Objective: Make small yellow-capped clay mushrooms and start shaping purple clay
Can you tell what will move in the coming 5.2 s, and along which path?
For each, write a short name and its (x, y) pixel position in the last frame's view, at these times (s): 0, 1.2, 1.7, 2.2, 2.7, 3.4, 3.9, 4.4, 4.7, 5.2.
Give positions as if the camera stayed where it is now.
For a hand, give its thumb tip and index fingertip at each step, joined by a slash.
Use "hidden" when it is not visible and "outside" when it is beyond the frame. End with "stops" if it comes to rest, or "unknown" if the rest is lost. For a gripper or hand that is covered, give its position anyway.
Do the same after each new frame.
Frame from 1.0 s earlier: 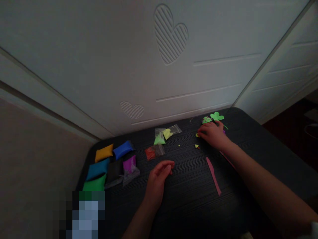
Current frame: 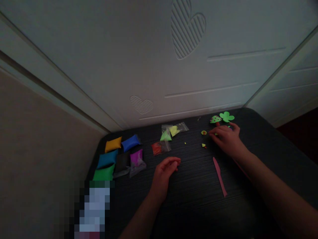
small zip bag of red clay: (160, 147) (160, 147) (160, 147) (160, 147) (165, 147) (158, 148) (155, 143) stops
left hand: (177, 162)/(180, 160) (185, 168)/(189, 166) (182, 176)/(186, 171) (135, 199)/(141, 187) (164, 154)/(163, 143) (156, 156)/(158, 143) (153, 151)/(155, 139) (138, 177)/(139, 171) (136, 172)/(137, 174) (140, 171)/(139, 173)
right hand: (212, 135)/(210, 135) (187, 178)/(181, 178) (187, 179)/(183, 181) (187, 177)/(183, 180) (187, 175)/(185, 178) stops

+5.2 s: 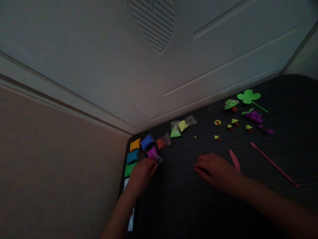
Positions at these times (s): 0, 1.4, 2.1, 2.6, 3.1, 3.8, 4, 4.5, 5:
small zip bag of yellow clay: (186, 123) (186, 123) (186, 123) (186, 123) (189, 125) (180, 129) (187, 140) (193, 155) (195, 166)
left hand: (156, 166)/(157, 167) (155, 164)/(157, 163) (153, 164)/(154, 159) (174, 140)/(174, 131) (184, 131)/(185, 127) (177, 135)/(178, 139) (183, 147)/(188, 152) (195, 162)/(193, 153) (195, 165)/(195, 160)
right hand: (198, 169)/(196, 172) (198, 170)/(197, 172) (198, 170)/(197, 172) (197, 170)/(197, 172) (198, 170)/(197, 173) (197, 169)/(194, 168) (198, 159)/(195, 151) (198, 164)/(200, 168) (199, 159)/(198, 161)

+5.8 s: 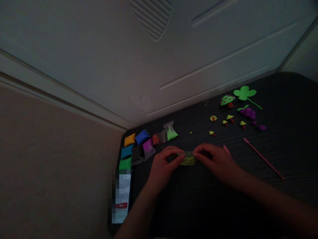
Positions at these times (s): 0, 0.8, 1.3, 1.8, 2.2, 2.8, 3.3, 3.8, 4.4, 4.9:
left hand: (184, 157)/(185, 154) (178, 154)/(179, 154) (188, 161)/(190, 160) (188, 161)/(190, 160) (186, 160)/(188, 160) (182, 159)/(184, 158) (181, 158)/(180, 154) (188, 162)/(189, 162) (181, 155)/(183, 153) (178, 154)/(179, 154)

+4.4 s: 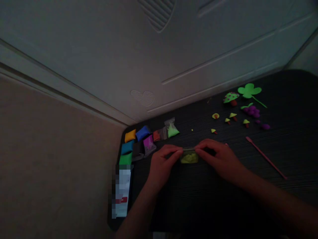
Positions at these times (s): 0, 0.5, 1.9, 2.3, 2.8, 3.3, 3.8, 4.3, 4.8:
small zip bag of yellow clay: (189, 156) (189, 156) (175, 129) stops
small zip bag of light green clay: (172, 129) (172, 129) (156, 150) (166, 155) (171, 157) (174, 156) (175, 158) (176, 157) (175, 154)
left hand: (181, 152)/(183, 150) (178, 151)/(180, 151) (165, 148)/(156, 133) (173, 156)/(167, 141) (179, 159)/(180, 152) (173, 152)/(176, 152) (176, 155)/(178, 154) (176, 154)/(178, 153) (171, 150)/(175, 147)
right hand: (197, 151)/(194, 152) (197, 149)/(197, 152) (179, 127)/(181, 120) (177, 148)/(177, 149) (181, 151)/(181, 152) (182, 152)/(180, 153) (182, 156)/(180, 156) (182, 154)/(180, 155) (181, 148)/(182, 151)

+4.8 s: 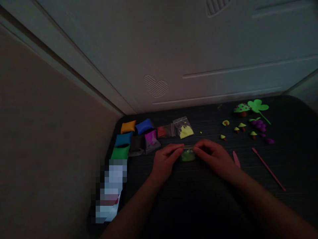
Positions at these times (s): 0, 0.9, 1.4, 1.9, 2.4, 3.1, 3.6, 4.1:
small zip bag of red clay: (165, 131) (178, 144) (188, 154) (191, 155) (190, 157) (190, 157) (189, 155) (188, 159)
small zip bag of light green clay: (188, 154) (194, 146) (190, 143) stops
left hand: (182, 149)/(184, 147) (170, 133)/(172, 126) (184, 147)/(189, 143) (191, 154)/(192, 152) (195, 162)/(195, 156) (195, 162)/(194, 155) (192, 158)/(191, 150) (184, 153)/(185, 156)
right hand: (194, 149)/(193, 152) (200, 135)/(197, 137) (195, 143)/(191, 140) (199, 142)/(197, 144) (198, 149)/(195, 149) (200, 146)/(198, 147) (199, 149)/(197, 149) (193, 156)/(192, 160)

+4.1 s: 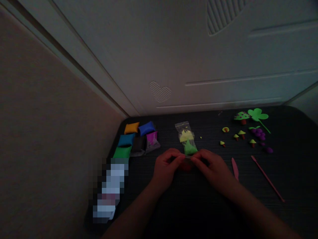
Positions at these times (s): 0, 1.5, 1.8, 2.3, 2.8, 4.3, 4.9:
small zip bag of red clay: (187, 163) (170, 132) (168, 134) (165, 133) stops
small zip bag of light green clay: (189, 147) (189, 151) (198, 140) (196, 135) (193, 134) stops
small zip bag of purple clay: (152, 140) (152, 140) (152, 140) (152, 140) (153, 139) (191, 156) (199, 158)
left hand: (184, 157)/(184, 160) (175, 149)/(180, 136) (188, 152)/(188, 138) (187, 152)/(184, 139) (157, 148)/(157, 134) (193, 158)/(194, 155) (200, 169)/(199, 166)
right hand: (192, 160)/(191, 164) (196, 158)/(190, 155) (203, 150)/(199, 147) (200, 143)/(197, 139) (191, 166)/(185, 163) (195, 163)/(193, 159) (208, 150)/(203, 147)

